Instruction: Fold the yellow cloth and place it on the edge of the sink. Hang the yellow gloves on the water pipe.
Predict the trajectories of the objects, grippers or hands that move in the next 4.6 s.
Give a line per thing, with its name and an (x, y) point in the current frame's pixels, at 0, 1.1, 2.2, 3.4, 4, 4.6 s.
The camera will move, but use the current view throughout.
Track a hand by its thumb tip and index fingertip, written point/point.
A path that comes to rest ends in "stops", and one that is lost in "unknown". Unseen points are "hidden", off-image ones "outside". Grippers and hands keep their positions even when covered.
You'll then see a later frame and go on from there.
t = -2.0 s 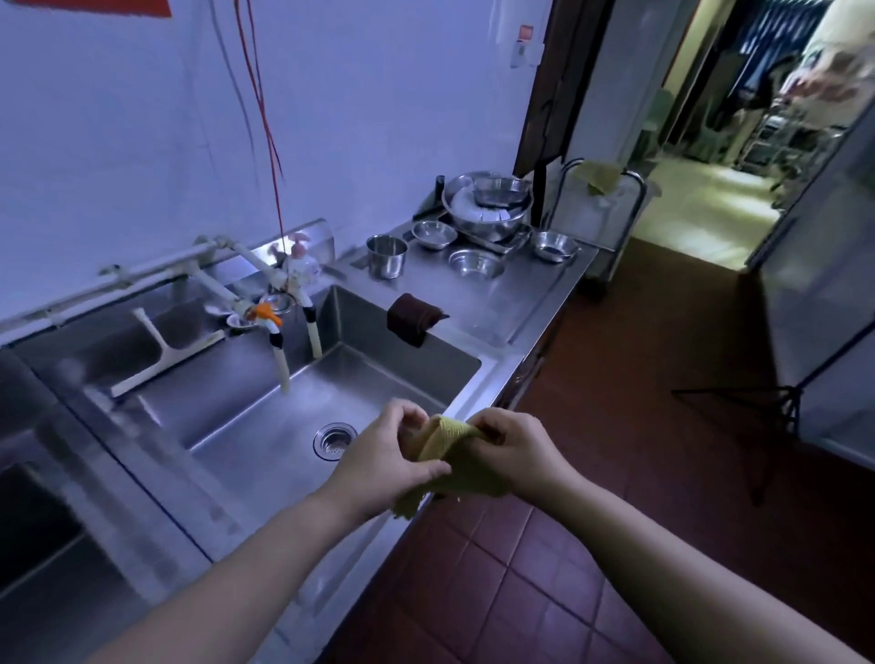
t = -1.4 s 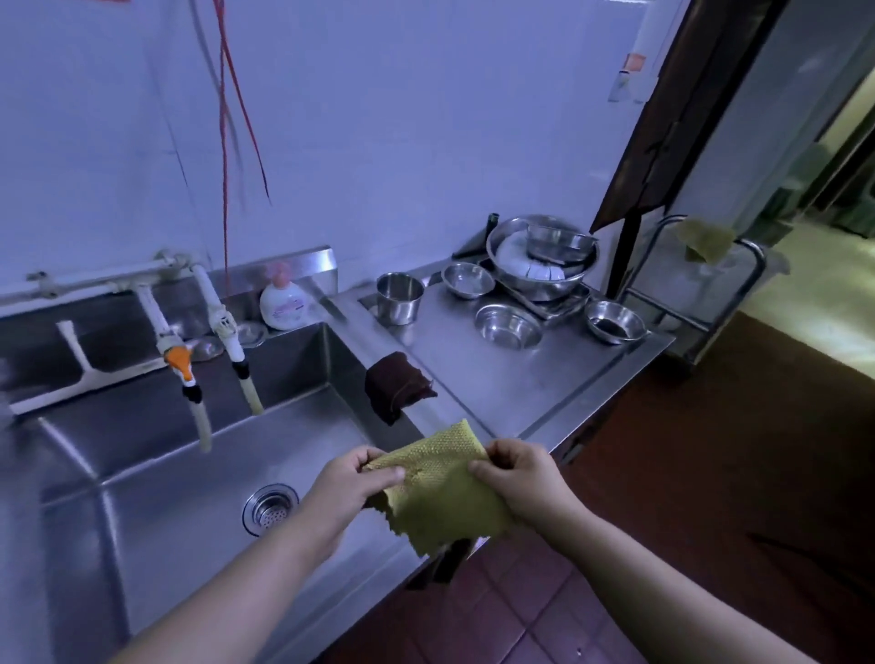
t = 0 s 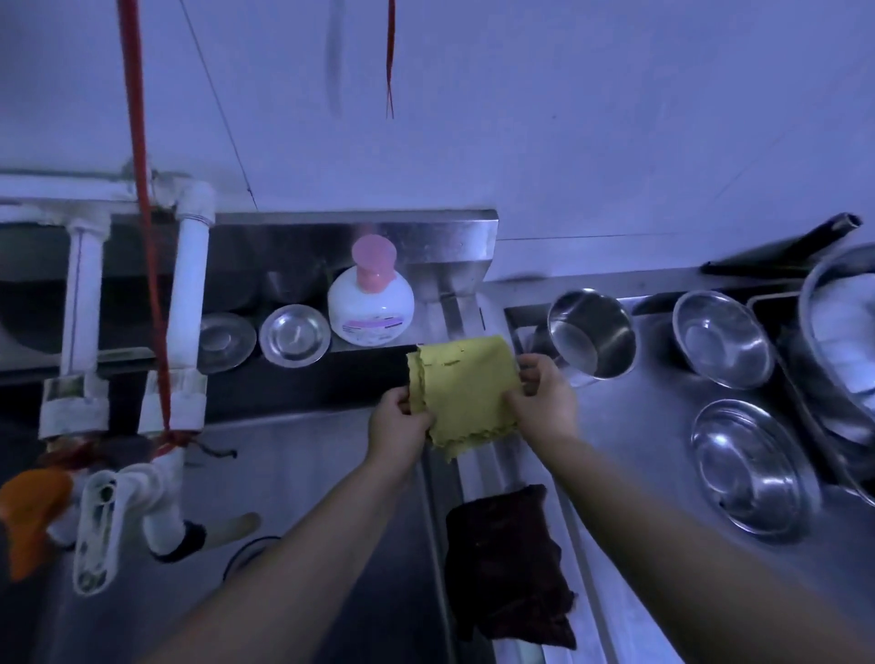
dark brown cloth: (507, 565) (494, 510) hidden hidden hidden hidden
left hand: (429, 422)/(420, 395) (466, 525)/(480, 499) unknown
right hand: (513, 394)/(512, 363) (510, 535)/(504, 494) outside unknown

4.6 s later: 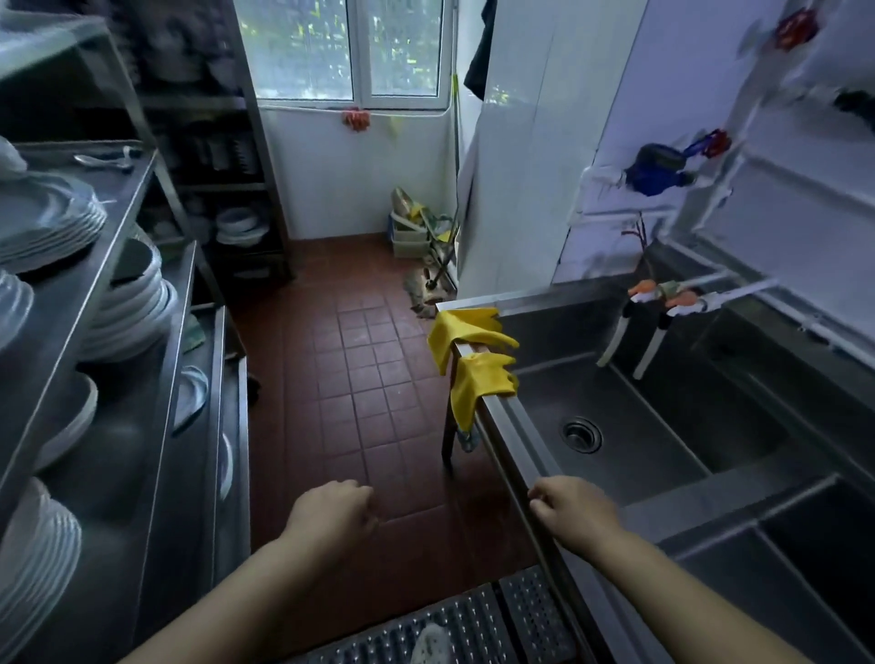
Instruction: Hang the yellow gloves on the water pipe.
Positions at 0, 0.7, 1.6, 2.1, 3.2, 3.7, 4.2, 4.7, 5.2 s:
yellow rubber glove: (465, 331) (465, 331) (468, 329) (482, 349) outside hidden hidden hidden hidden
yellow rubber glove: (481, 382) (481, 382) (474, 381) (494, 385) outside hidden hidden hidden hidden
left hand: (379, 511)/(370, 503) (422, 345)/(420, 349) (466, 323)/(469, 326) (511, 315)/(508, 320) outside unknown
right hand: (530, 494)/(526, 496) (501, 357)/(498, 362) (475, 350)/(479, 343) (506, 346)/(506, 346) outside unknown

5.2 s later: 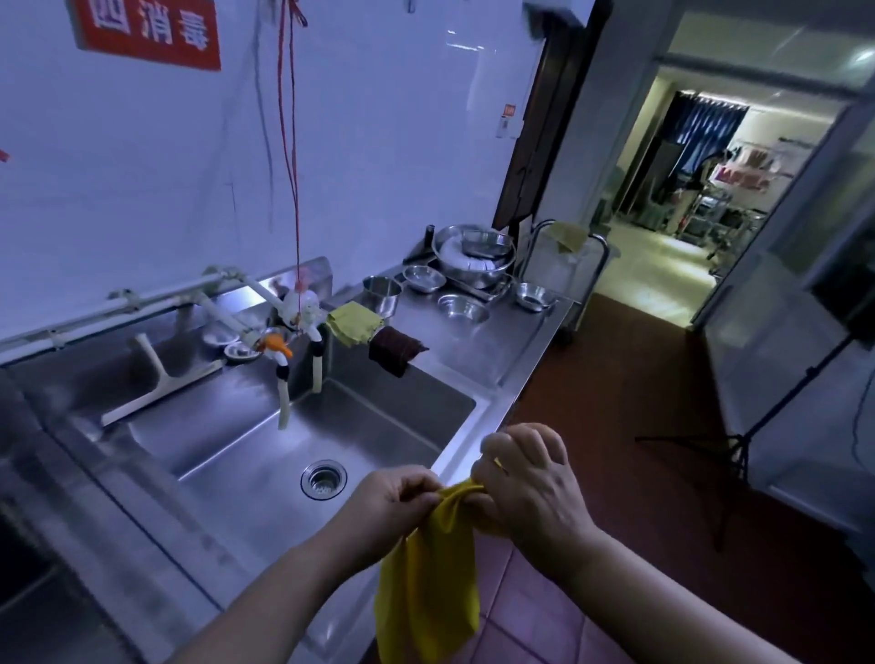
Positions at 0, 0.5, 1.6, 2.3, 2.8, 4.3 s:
yellow rubber glove: (399, 575) (394, 433) (380, 348) (323, 279) (313, 258) (310, 270)
yellow rubber glove: (444, 568) (432, 428) (398, 355) (340, 283) (328, 269) (316, 276)
left hand: (442, 501)/(450, 506) (406, 406)/(418, 400) (377, 370)/(370, 372) (283, 279)/(281, 277) (257, 227)/(265, 228) (315, 274)/(300, 268)
right hand: (472, 481)/(488, 479) (446, 370)/(463, 379) (395, 308)/(400, 309) (358, 264)/(358, 259) (327, 254)/(331, 245) (320, 266)/(314, 257)

